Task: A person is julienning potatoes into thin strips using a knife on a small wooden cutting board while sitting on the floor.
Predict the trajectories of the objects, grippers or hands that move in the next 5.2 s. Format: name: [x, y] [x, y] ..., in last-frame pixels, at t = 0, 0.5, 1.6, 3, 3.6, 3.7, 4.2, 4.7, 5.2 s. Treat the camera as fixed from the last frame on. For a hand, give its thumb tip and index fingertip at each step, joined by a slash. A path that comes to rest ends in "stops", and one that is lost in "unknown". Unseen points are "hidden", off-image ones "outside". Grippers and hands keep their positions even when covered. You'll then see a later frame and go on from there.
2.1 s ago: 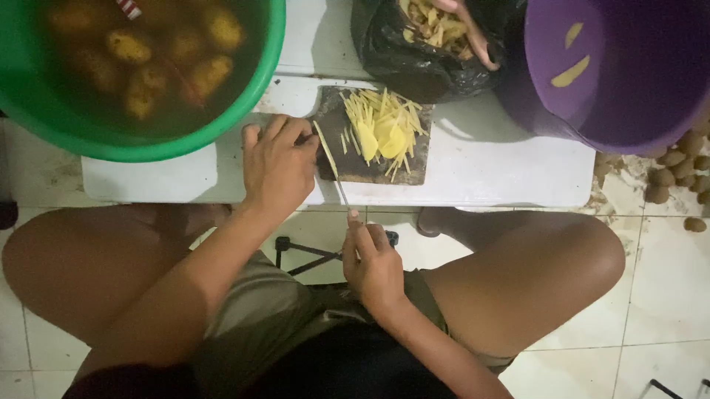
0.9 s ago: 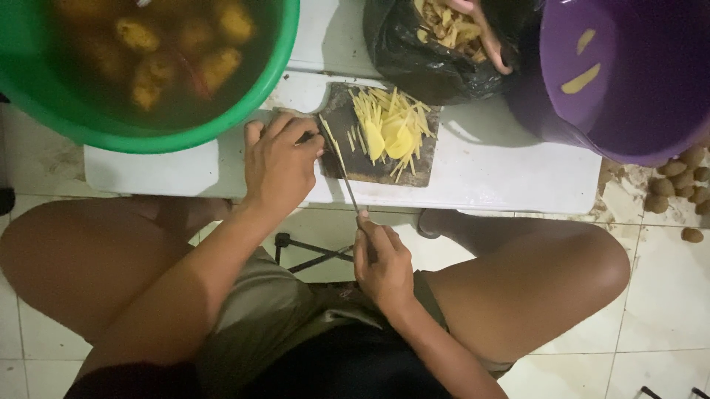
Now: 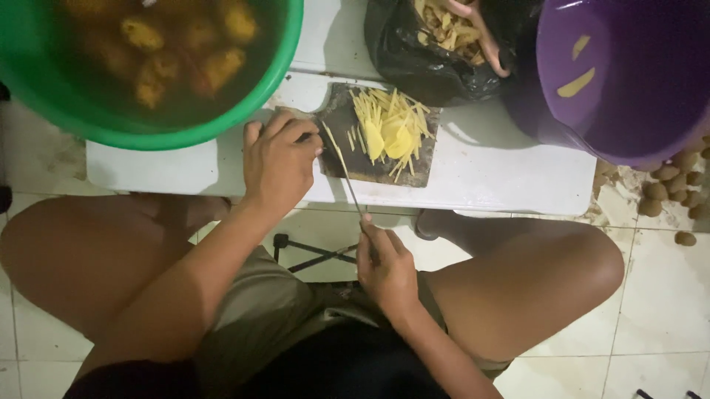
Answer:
kitchen knife: [353, 194] [357, 195] [388, 197] [409, 184] [408, 183] [409, 181] [419, 176] [410, 179] [437, 176]
pile of julienned potato strips: [390, 130] [390, 130] [394, 131] [398, 124] [405, 125] [406, 123] [396, 124] [400, 126] [391, 130]
left hand: [323, 140]/[318, 149] [318, 143]/[327, 140] [326, 155]/[333, 132] [353, 131]/[344, 131] [376, 144]/[383, 133] [374, 141]/[378, 135] [359, 130]/[355, 129] [368, 132]/[366, 112] [360, 128]/[354, 115]
right hand: [364, 236]/[360, 224] [371, 227]/[367, 214] [396, 233]/[393, 221] [419, 222]/[425, 211] [415, 217]/[422, 207] [414, 217]/[422, 206] [425, 216]/[433, 205] [421, 217]/[427, 208] [430, 218]/[446, 201]

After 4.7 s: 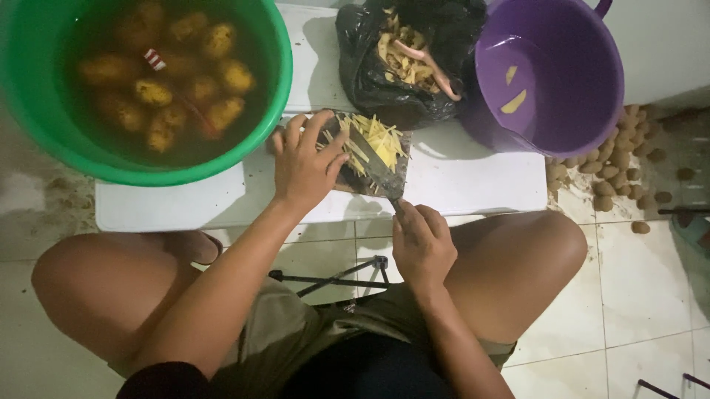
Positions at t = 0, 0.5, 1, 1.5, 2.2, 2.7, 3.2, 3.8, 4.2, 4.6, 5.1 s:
kitchen knife: [386, 184] [408, 180] [356, 212] [354, 212] [420, 193] [446, 197] [439, 192] [365, 201] [359, 198] [371, 197] [357, 206]
wedge-shaped potato slice: hidden hidden hidden hidden hidden hidden [344, 151] [310, 152] [312, 161] [313, 160] [320, 156]
left hand: [347, 153]/[344, 137] [340, 151]/[335, 141] [293, 151]/[310, 130] [288, 155]/[304, 137] [366, 167]/[357, 164] [373, 164]/[370, 157] [332, 158]/[332, 155] [298, 164]/[300, 153] [303, 165]/[302, 161] [303, 166]/[305, 158] [312, 163]/[304, 157]
right hand: [400, 214]/[404, 204] [408, 215]/[418, 198] [368, 243]/[370, 227] [371, 241]/[371, 225] [425, 222]/[427, 204] [451, 232]/[455, 212] [447, 225]/[447, 208] [372, 229]/[374, 213] [369, 228]/[370, 212] [382, 228]/[382, 213] [369, 237]/[369, 220]

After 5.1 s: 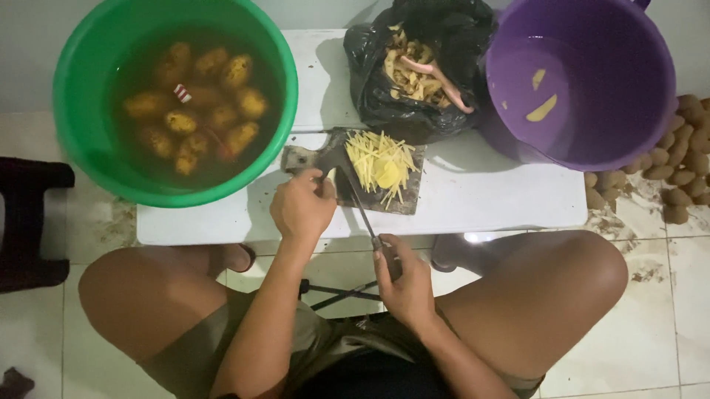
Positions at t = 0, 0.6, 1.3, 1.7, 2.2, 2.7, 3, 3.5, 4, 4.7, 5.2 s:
kitchen knife: [367, 224] [397, 209] [407, 208] [405, 202] [407, 219] [402, 217] [372, 229] [367, 222] stops
wedge-shaped potato slice: [332, 175] [335, 182] [338, 184] [340, 184] [342, 185] stops
left hand: [323, 182]/[317, 177] [327, 192]/[325, 183] [333, 194]/[332, 185] [404, 217]/[389, 177] [404, 187]/[388, 151] [335, 193]/[336, 184] [334, 192]/[334, 182] [334, 191]/[340, 186] [330, 198]/[336, 186] stops
right hand: [378, 255]/[380, 237] [402, 238]/[407, 220] [418, 232]/[415, 217] [408, 236]/[414, 218] [411, 245]/[417, 225] [415, 250]/[414, 231] [382, 259]/[379, 233] [380, 253]/[373, 233] [384, 259]/[380, 233] [386, 259]/[381, 237] [382, 257]/[380, 239]

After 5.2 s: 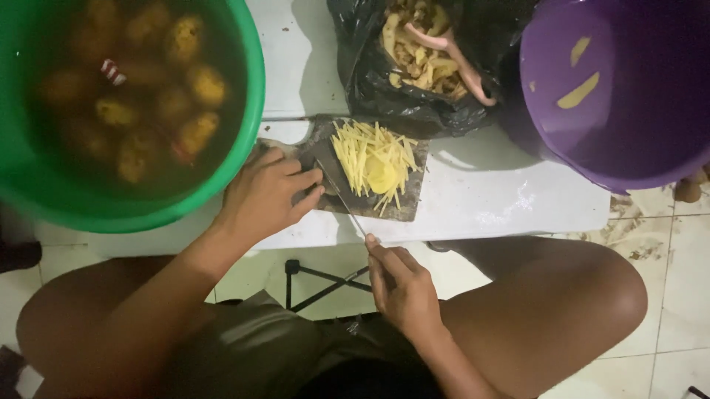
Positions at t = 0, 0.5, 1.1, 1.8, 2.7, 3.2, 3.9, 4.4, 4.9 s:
kitchen knife: [354, 218] [362, 231] [362, 221] [355, 225] [353, 220] [354, 219] [354, 221] [367, 218] [359, 225]
right hand: [374, 263]/[372, 243] [386, 282]/[383, 258] [379, 262]/[376, 245] [374, 265]/[370, 242] [374, 266]/[370, 241] [376, 262]/[370, 238] [373, 262]/[369, 239] [385, 265]/[381, 243] [378, 270]/[376, 250]

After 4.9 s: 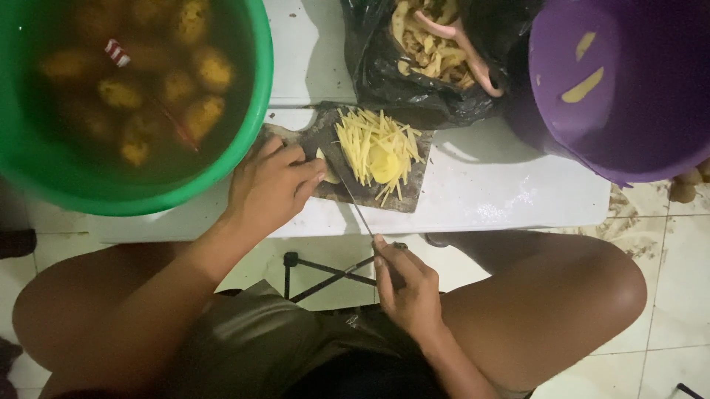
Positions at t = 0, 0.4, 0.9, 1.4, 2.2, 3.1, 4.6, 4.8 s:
right hand: [379, 260]/[378, 241] [390, 263]/[387, 243] [378, 256]/[377, 238] [373, 252]/[372, 228] [371, 247]/[363, 235] [371, 251]/[365, 240] [375, 255]/[373, 236] [369, 257]/[367, 236]

